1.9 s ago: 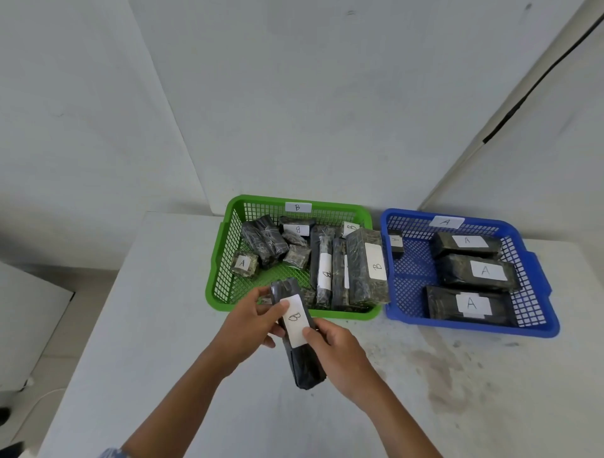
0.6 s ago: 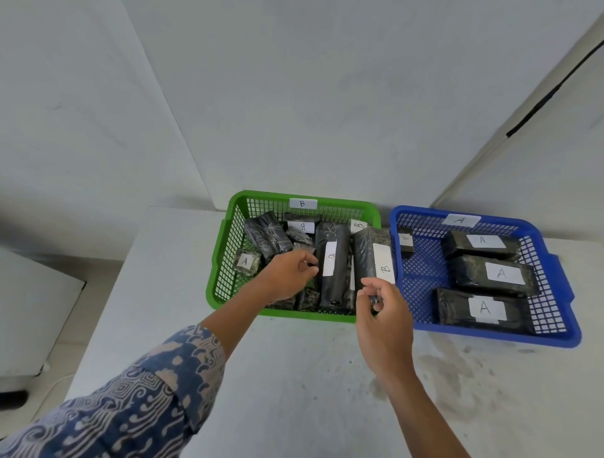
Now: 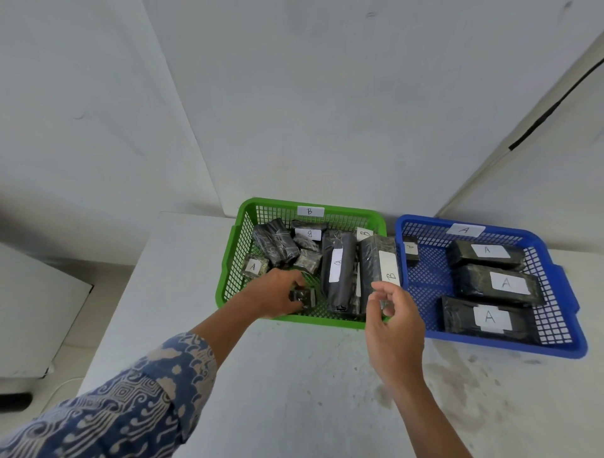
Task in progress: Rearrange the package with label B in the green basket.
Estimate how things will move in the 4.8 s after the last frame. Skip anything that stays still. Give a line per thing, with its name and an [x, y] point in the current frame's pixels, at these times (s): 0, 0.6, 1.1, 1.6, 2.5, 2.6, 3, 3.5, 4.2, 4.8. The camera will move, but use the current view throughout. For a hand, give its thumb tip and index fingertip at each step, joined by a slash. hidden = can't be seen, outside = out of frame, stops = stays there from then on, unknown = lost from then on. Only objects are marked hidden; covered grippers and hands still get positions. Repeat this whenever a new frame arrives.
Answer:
small dark cube labeled A: [303, 297] [311, 287] [344, 308] [441, 334] [413, 276] stops
small olive cube labeled A: [256, 267] [256, 267] [256, 267] [256, 267] [256, 267] [256, 267] [256, 267] [256, 267] [256, 267] [275, 285]
left hand: [301, 302]/[302, 282] [291, 285]/[296, 278] [334, 293]/[331, 293] [403, 303]/[412, 320] [394, 372]/[392, 343] [393, 371]/[392, 343] [395, 372]/[394, 343] [293, 367]/[303, 354] [260, 363]/[259, 329] [259, 363]/[258, 330]
right hand: [374, 295]/[370, 283] [320, 312]/[336, 266] [332, 322]/[347, 289] [430, 348]/[439, 312] [413, 287]/[420, 269] [412, 287]/[419, 271] [423, 282]/[429, 262] [361, 269]/[356, 271] [247, 281]/[261, 253] [270, 301]/[282, 271]

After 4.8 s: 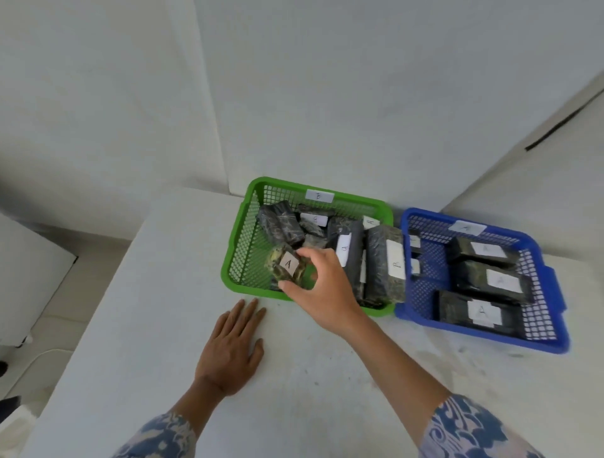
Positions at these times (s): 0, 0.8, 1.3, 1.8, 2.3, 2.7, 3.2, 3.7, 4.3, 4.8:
small olive cube labeled A: [287, 264] [434, 291] [419, 292] stops
wide flat black package labeled A: [280, 224] [280, 224] [280, 224] [280, 224] [280, 224] [279, 223] [297, 228] [313, 273] [437, 307] [476, 284]
left hand: [260, 341]/[260, 309] [357, 363]/[357, 332] [358, 363]/[356, 332] [359, 361]/[357, 332] [271, 339]/[270, 309] [272, 343]/[273, 314] [272, 343]/[273, 314] [269, 334]/[272, 313] [436, 310]/[438, 307] [496, 282]/[451, 270]
right hand: [282, 279]/[295, 251] [435, 305]/[440, 278] [419, 305]/[425, 279] [447, 271]/[446, 267] [304, 249]/[303, 245] [270, 243]/[290, 229] [311, 243]/[292, 237] [332, 287]/[310, 280] [478, 326]/[468, 314] [499, 298]/[489, 298]

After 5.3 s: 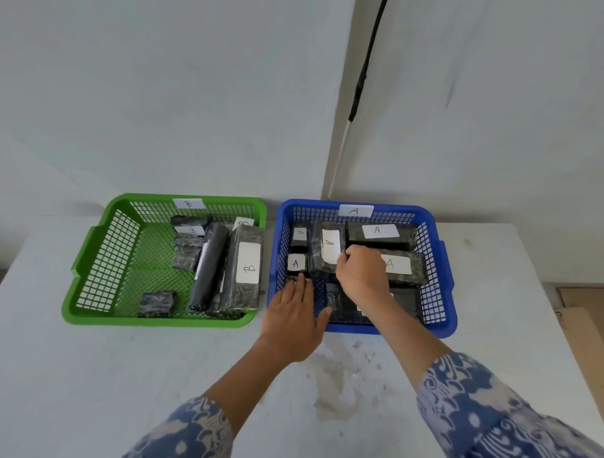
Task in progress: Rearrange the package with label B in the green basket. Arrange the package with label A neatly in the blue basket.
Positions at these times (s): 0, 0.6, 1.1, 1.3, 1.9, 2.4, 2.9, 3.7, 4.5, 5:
small flat box labeled A: [157, 303] [157, 303] [157, 303] [157, 303] [157, 303] [157, 303] [159, 296] [162, 285] [145, 307] [260, 340]
left hand: [328, 306]/[308, 276] [329, 306]/[310, 275] [328, 305]/[310, 273] [329, 303]/[310, 265] [332, 299]/[321, 265] [333, 302]/[324, 274] [166, 307]/[178, 306] [159, 293]/[160, 280] [133, 304]/[155, 304] [263, 335]/[266, 336]
right hand: [346, 254]/[348, 272] [342, 256]/[350, 255] [341, 266]/[346, 260] [343, 289]/[346, 273] [407, 286]/[403, 285] [400, 292]/[397, 295] [250, 360]/[242, 354] [186, 402]/[229, 346] [197, 382]/[213, 348] [261, 363]/[265, 318]

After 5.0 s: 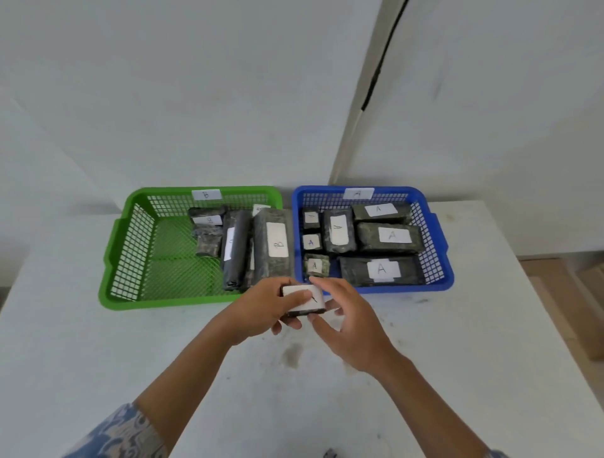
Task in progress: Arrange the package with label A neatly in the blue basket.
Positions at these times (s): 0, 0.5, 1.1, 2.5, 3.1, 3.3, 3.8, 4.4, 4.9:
small flat box labeled A: [304, 299] [396, 265] [412, 272] [415, 278] stops
gray brick package labeled B: [274, 245] [274, 245] [274, 245] [274, 245] [232, 230] [170, 238] [155, 241] stops
small cube labeled B: [209, 246] [209, 246] [209, 246] [209, 246] [209, 246] [209, 246] [209, 246] [193, 246] [178, 246]
left hand: [310, 291]/[309, 295] [352, 289]/[350, 273] [351, 288]/[347, 286] [252, 280]/[253, 275] [122, 266]/[125, 253] [78, 298]/[76, 279] [121, 309]/[104, 283] stops
right hand: [310, 316]/[309, 278] [401, 276]/[402, 254] [418, 279]/[417, 255] [307, 261]/[310, 243] [225, 246]/[241, 226] [160, 250]/[180, 231] [142, 255]/[156, 242] [167, 247]/[186, 222] [165, 257]/[169, 235]

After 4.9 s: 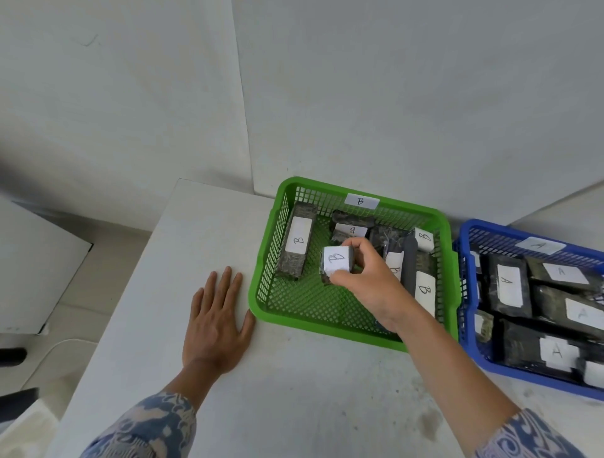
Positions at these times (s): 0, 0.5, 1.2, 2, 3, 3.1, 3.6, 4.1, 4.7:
small cube labeled B: [337, 262] [315, 293] [282, 292] stops
small narrow package labeled A: [349, 242] [349, 242] [349, 242] [349, 242] [349, 242] [349, 242] [329, 281] [312, 279] [313, 279]
right hand: [327, 274]/[336, 249] [311, 314]/[315, 288] [311, 260]/[323, 257] [317, 278]/[339, 270] [335, 242]/[343, 253] [324, 294]/[335, 285] [332, 276]/[327, 284] [322, 276]/[328, 265] [398, 268]/[403, 265]

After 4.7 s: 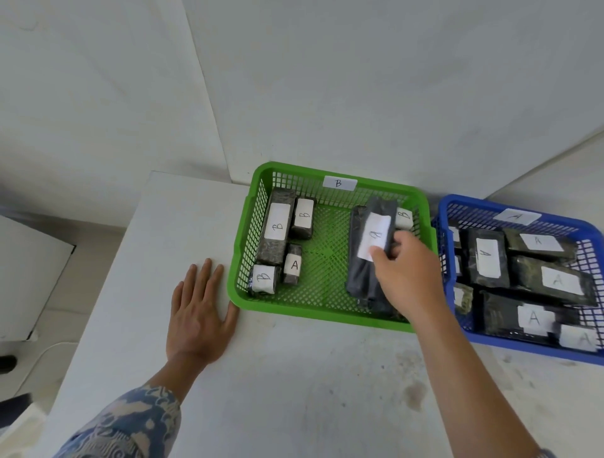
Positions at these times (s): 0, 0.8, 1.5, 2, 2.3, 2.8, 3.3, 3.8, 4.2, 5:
long black package labeled B: [373, 246] [328, 235] [327, 237] stops
long thin package labeled B: hidden hidden [369, 263] [369, 263] [370, 265] [322, 292] [325, 295] stops
right hand: [376, 247]/[381, 244] [337, 230]/[344, 227] [390, 218]/[409, 225] [382, 208]/[406, 203] [357, 239]/[383, 225] [304, 307]/[295, 279] [330, 270]/[319, 271] [324, 299]/[334, 286] [314, 267]/[332, 244] [402, 226]/[396, 207]

